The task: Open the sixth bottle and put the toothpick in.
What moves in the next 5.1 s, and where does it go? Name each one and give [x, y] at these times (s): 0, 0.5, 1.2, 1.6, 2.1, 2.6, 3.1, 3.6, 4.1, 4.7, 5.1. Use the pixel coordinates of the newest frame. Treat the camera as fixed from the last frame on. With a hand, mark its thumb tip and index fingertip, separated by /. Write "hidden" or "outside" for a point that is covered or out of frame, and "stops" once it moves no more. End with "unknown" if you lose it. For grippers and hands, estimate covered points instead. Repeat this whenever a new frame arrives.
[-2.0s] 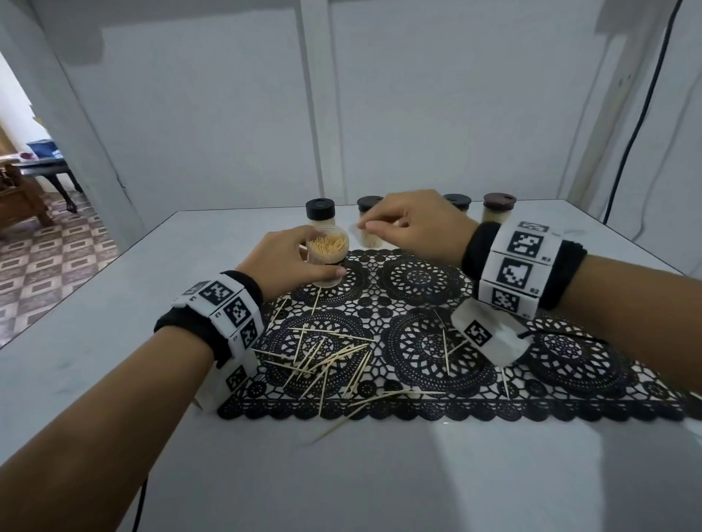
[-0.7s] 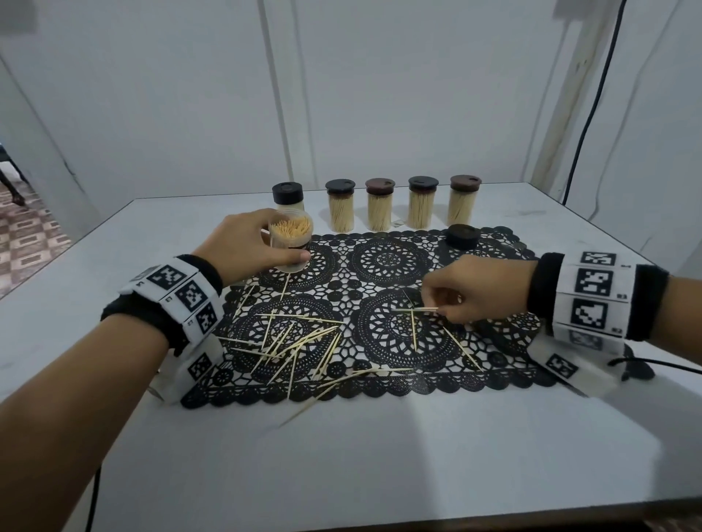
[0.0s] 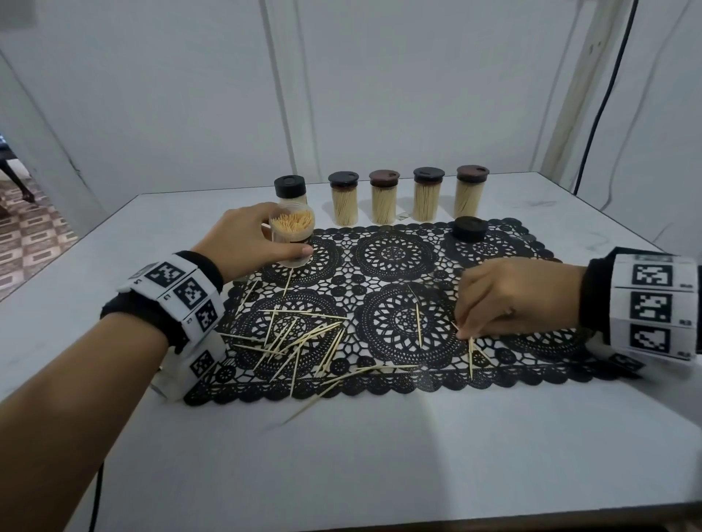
clear toothpick bottle: [293, 233] [292, 233] [293, 233] [291, 235] [292, 234] [290, 230] [292, 231] [289, 230] [245, 222] [223, 224] [230, 223]
small bunch of toothpicks: [465, 338] [417, 335] [361, 280] [293, 178] [283, 186] hidden hidden hidden hidden hidden hidden
large bunch of toothpicks: [301, 339] [301, 339] [301, 339] [301, 339] [301, 339] [301, 339] [301, 339] [301, 339] [301, 339] [288, 331] [292, 325]
left hand: [312, 244]/[297, 212] [311, 246]/[297, 214] [312, 246]/[296, 213] [314, 249]/[301, 224] [315, 248]/[301, 231] [311, 241]/[303, 221] [313, 245]/[299, 217] [309, 245]/[294, 217] [266, 238]/[250, 210] [245, 238]/[224, 212] [252, 234]/[233, 211]
right hand: [463, 337]/[456, 346] [421, 322]/[416, 326] [369, 273]/[368, 277] [288, 192]/[291, 198] [286, 202]/[270, 167] [304, 224]/[278, 210] [391, 295]/[377, 298] [393, 315]/[391, 323] [347, 359]/[339, 362] [287, 307]/[291, 305] [275, 281]/[231, 291]

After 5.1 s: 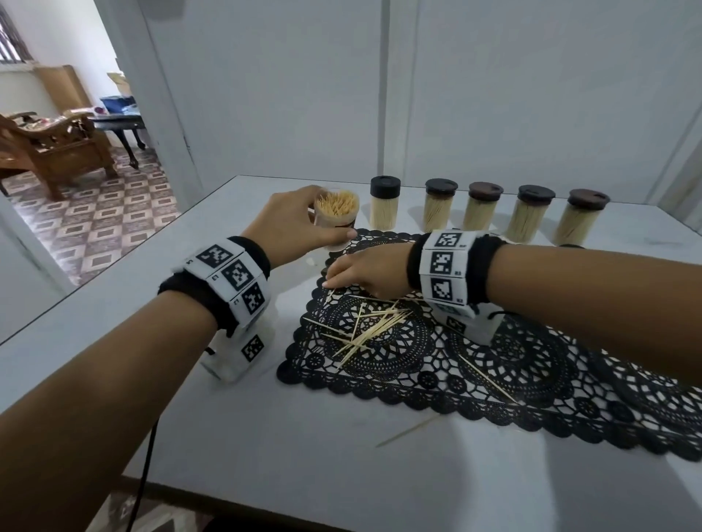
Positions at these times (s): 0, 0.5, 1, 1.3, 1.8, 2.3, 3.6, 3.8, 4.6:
clear toothpick bottle: [336, 216] [348, 223] [351, 227] [350, 226] [351, 228] [351, 229] [358, 242] [359, 242] [355, 233]
large bunch of toothpicks: [371, 329] [371, 329] [371, 329] [373, 324] [361, 332] [356, 331] [362, 211] [359, 220] hidden
left hand: [356, 231]/[338, 205] [367, 238]/[350, 207] [370, 242]/[352, 212] [370, 243]/[351, 214] [369, 243]/[350, 213] [370, 244]/[350, 213] [377, 254]/[362, 237] [378, 256]/[363, 239] [374, 249]/[357, 224]
right hand: [363, 278]/[319, 281] [393, 266]/[359, 268] [390, 280]/[388, 282] [376, 300]/[356, 300] [369, 317]/[372, 320] [374, 332]/[372, 323] [355, 212]/[354, 205] [359, 201]/[349, 193] [383, 207]/[389, 212]

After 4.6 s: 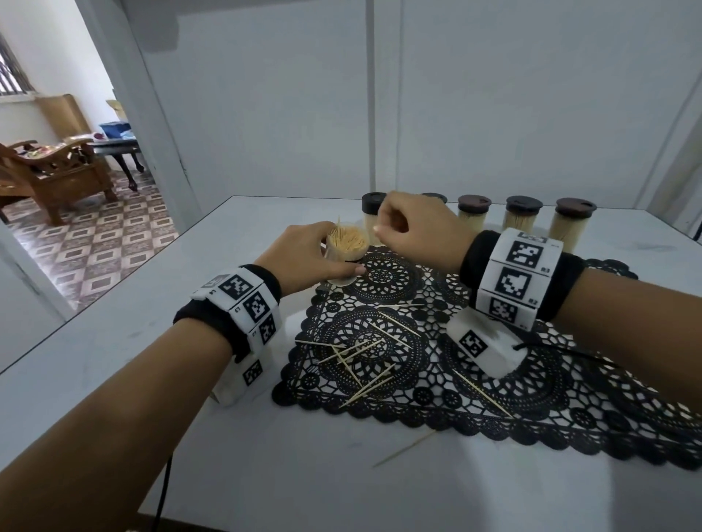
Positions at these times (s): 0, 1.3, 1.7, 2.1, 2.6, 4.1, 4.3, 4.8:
few toothpicks: [395, 322] [384, 331] [377, 214] hidden hidden hidden hidden hidden
small bunch of toothpicks: [369, 386] [369, 386] [369, 386] [369, 386] [369, 386] [355, 401] [354, 400] [365, 345]
right hand: [373, 226]/[378, 230] [377, 333]/[392, 325] [372, 214]/[348, 190] [341, 236]/[334, 229] [398, 263]/[404, 270] [357, 382]/[354, 387] [358, 380]/[355, 387] [357, 342]/[363, 348]

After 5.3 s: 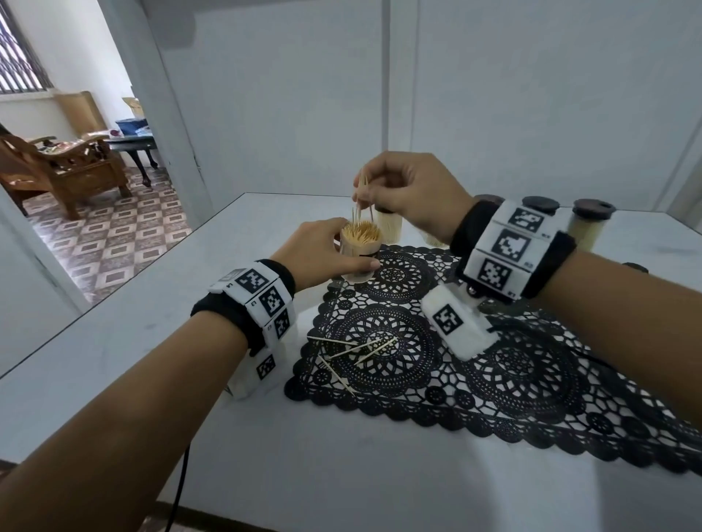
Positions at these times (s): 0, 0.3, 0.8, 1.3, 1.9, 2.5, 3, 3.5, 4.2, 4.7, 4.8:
clear toothpick bottle: [360, 248] [359, 247] [357, 245] [360, 245] [357, 243] [356, 243] [356, 241] [356, 241] [354, 243] [384, 238] [409, 243]
small bunch of toothpicks: [362, 206] [360, 214] [354, 221] hidden hidden hidden hidden hidden hidden hidden hidden
small bunch of toothpicks: [351, 351] [351, 351] [351, 351] [351, 351] [351, 351] [347, 353] [321, 338] [319, 343] [312, 372] [451, 271] [512, 217]
left hand: [381, 260]/[363, 244] [380, 258]/[365, 242] [379, 255]/[365, 239] [380, 258]/[367, 236] [376, 257]/[359, 241] [375, 253]/[357, 233] [375, 251]/[356, 234] [375, 251]/[356, 232] [376, 253]/[357, 233] [405, 258]/[388, 228] [433, 261]/[416, 231]
right hand: [359, 197]/[358, 192] [358, 215]/[344, 182] [370, 221]/[346, 206] [369, 220]/[351, 202] [376, 235]/[366, 238] [363, 347]/[365, 352] [328, 333]/[324, 327] [325, 346]/[348, 337] [314, 372]/[338, 365] [453, 278]/[443, 283] [487, 230]/[484, 228]

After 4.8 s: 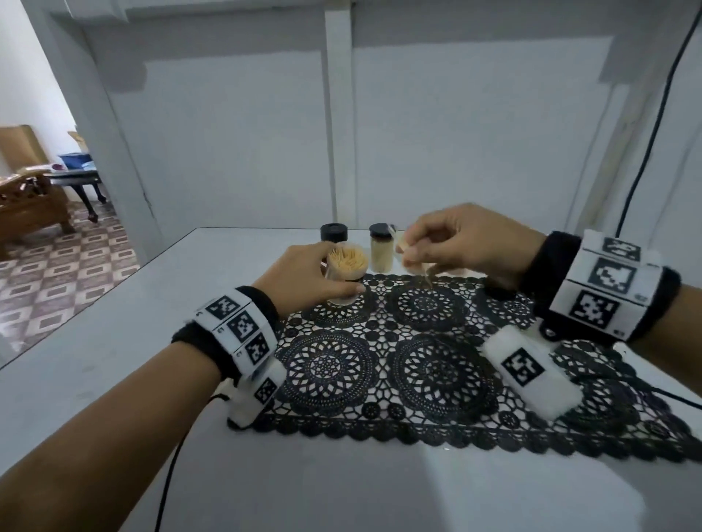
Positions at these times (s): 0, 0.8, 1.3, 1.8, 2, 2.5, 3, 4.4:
clear toothpick bottle: [346, 271] [442, 274] [440, 279] [442, 274] [438, 274] [438, 274] [446, 284] [488, 234]
black bottle lid: [499, 289] hidden hidden hidden hidden hidden [500, 281] [534, 224]
left hand: [366, 286]/[352, 260] [461, 295]/[455, 267] [455, 291]/[456, 268] [463, 289]/[460, 260] [455, 289]/[450, 262] [457, 287]/[449, 259] [465, 303]/[446, 265] [538, 236]/[505, 223]
right hand: [403, 258]/[399, 256] [456, 251]/[439, 241] [457, 283]/[435, 261] [462, 263]/[438, 240] [458, 273]/[431, 242] [463, 261]/[440, 230] [493, 294]/[484, 275] [520, 182]/[500, 212]

